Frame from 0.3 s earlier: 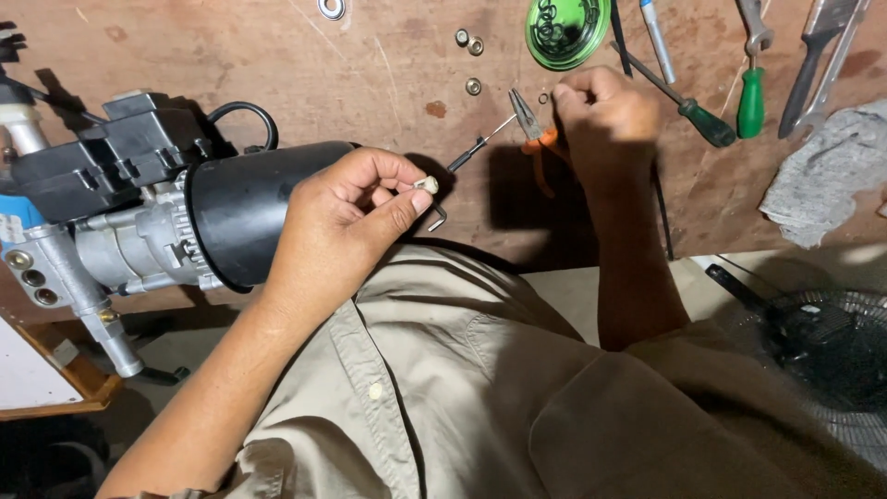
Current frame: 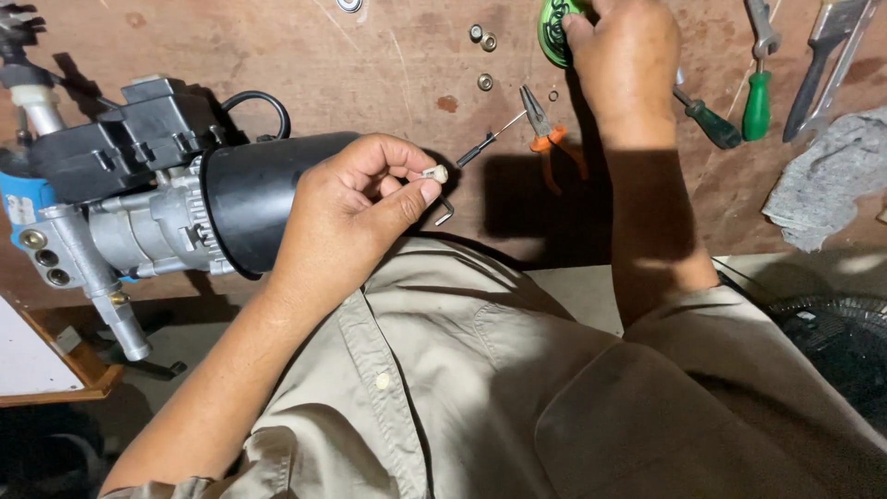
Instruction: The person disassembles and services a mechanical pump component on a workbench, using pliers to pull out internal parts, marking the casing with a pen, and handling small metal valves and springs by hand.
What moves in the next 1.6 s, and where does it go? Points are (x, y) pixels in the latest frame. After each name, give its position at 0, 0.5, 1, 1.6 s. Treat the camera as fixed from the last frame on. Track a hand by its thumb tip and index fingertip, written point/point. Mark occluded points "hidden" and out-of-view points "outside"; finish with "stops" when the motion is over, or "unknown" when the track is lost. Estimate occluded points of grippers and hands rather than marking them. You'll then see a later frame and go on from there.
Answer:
small off-white plastic valve: (437, 173) (418, 188) (445, 227) (439, 221)
left hand: (435, 183)/(435, 175) (418, 198)/(415, 195) (439, 236)/(440, 217) (443, 242)/(442, 208)
right hand: (568, 22)/(593, 18) (589, 19)/(596, 23) (449, 236)/(461, 212) (449, 226)/(461, 203)

